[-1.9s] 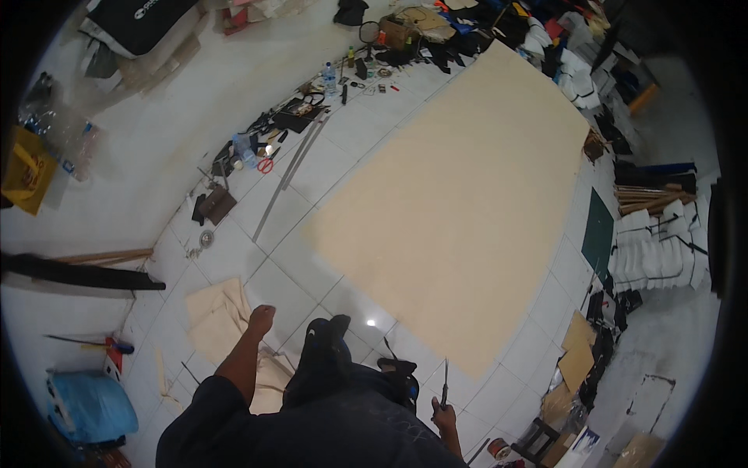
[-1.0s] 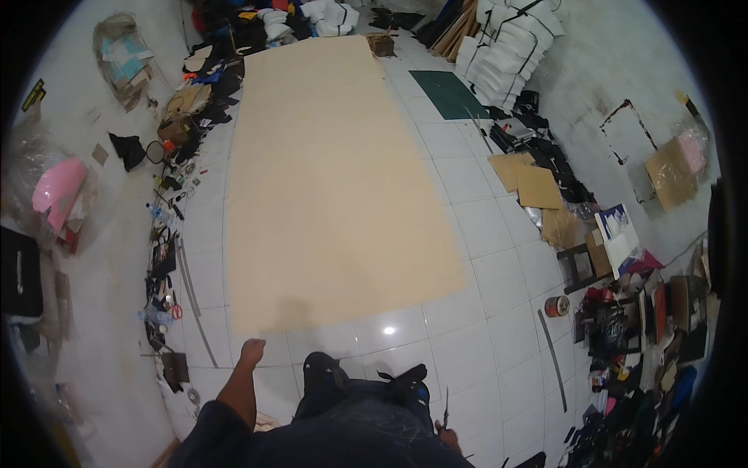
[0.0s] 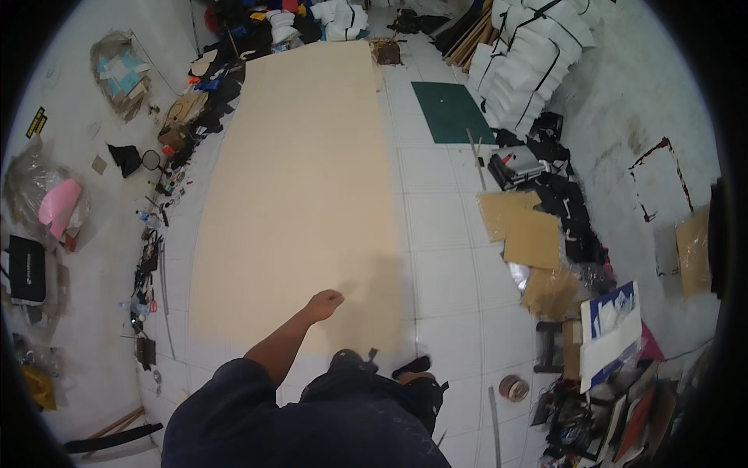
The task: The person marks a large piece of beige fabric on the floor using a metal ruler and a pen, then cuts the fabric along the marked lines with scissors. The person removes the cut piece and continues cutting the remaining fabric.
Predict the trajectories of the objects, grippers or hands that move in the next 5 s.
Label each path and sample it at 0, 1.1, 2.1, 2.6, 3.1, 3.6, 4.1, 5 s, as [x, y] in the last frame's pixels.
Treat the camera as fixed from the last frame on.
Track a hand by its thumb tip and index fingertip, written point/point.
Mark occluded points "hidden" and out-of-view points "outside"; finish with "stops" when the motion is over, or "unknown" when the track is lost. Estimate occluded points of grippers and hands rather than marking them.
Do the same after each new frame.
large black-handled scissors: [441, 440] hidden [412, 61] [376, 83] [350, 101] stops
left hand: [342, 300]/[338, 300] [418, 137]/[412, 144] [380, 76]/[379, 84] [398, 120]/[398, 127] [372, 144]/[368, 150] stops
right hand: [431, 435]/[431, 440] [531, 220]/[540, 232] [419, 61]/[422, 63] [385, 82]/[382, 80] [358, 104]/[355, 99] stops

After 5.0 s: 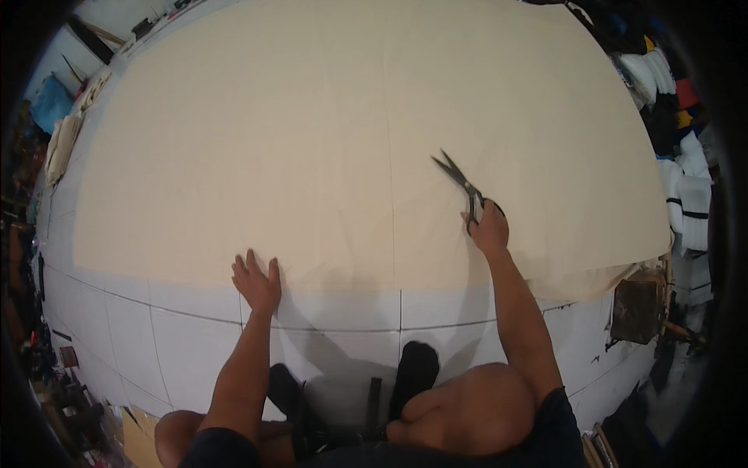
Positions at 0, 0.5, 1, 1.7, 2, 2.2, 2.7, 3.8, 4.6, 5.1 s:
large black-handled scissors: [470, 190] [470, 255] [422, 333] [401, 316] [400, 315] [401, 318] [400, 305] [401, 282] [402, 265] [403, 259]
left hand: [274, 261]/[248, 250] [329, 274]/[317, 249] [390, 295]/[393, 275] [393, 286]/[395, 282] [394, 287]/[395, 284] [394, 287]/[396, 284] [394, 287]/[394, 285] [391, 288]/[392, 284] [389, 291]/[392, 286] [389, 306]/[393, 286]
right hand: [467, 215]/[486, 206] [456, 281]/[462, 290] [423, 361]/[420, 373] [393, 341]/[396, 351] [391, 338]/[396, 348] [391, 340]/[396, 353] [390, 328]/[393, 342] [391, 304]/[395, 318] [394, 284]/[395, 303] [394, 277]/[397, 299]

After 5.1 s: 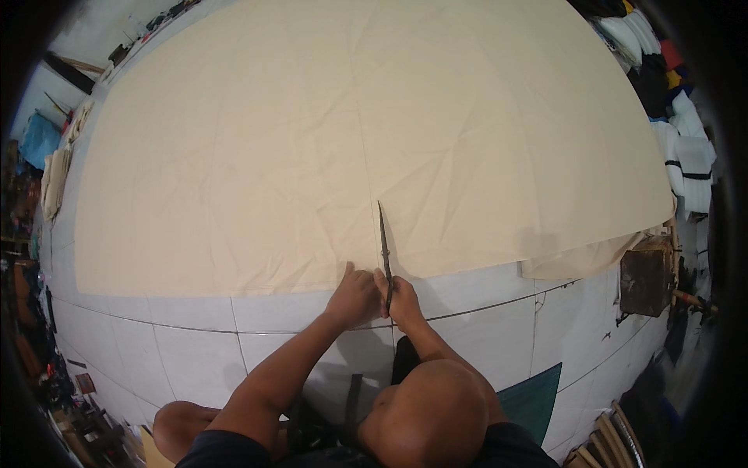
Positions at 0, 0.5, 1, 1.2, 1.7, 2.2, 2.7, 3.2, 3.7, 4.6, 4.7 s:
large black-handled scissors: [386, 254] [382, 250] [384, 234] [384, 234] [380, 212] [378, 202] [375, 188] [374, 167] [371, 140] [366, 110] [366, 106]
left hand: [378, 303]/[380, 282] [379, 314]/[380, 285] [382, 321]/[380, 286] [388, 321]/[382, 287] stops
right hand: [377, 273]/[384, 295] [374, 265]/[383, 287] [374, 249]/[383, 271] [377, 247]/[384, 271] [371, 227]/[380, 249] [369, 219]/[377, 241] [367, 201]/[375, 224] [364, 177]/[372, 201] [361, 151]/[370, 176] [356, 114]/[365, 137] [357, 109]/[365, 133]

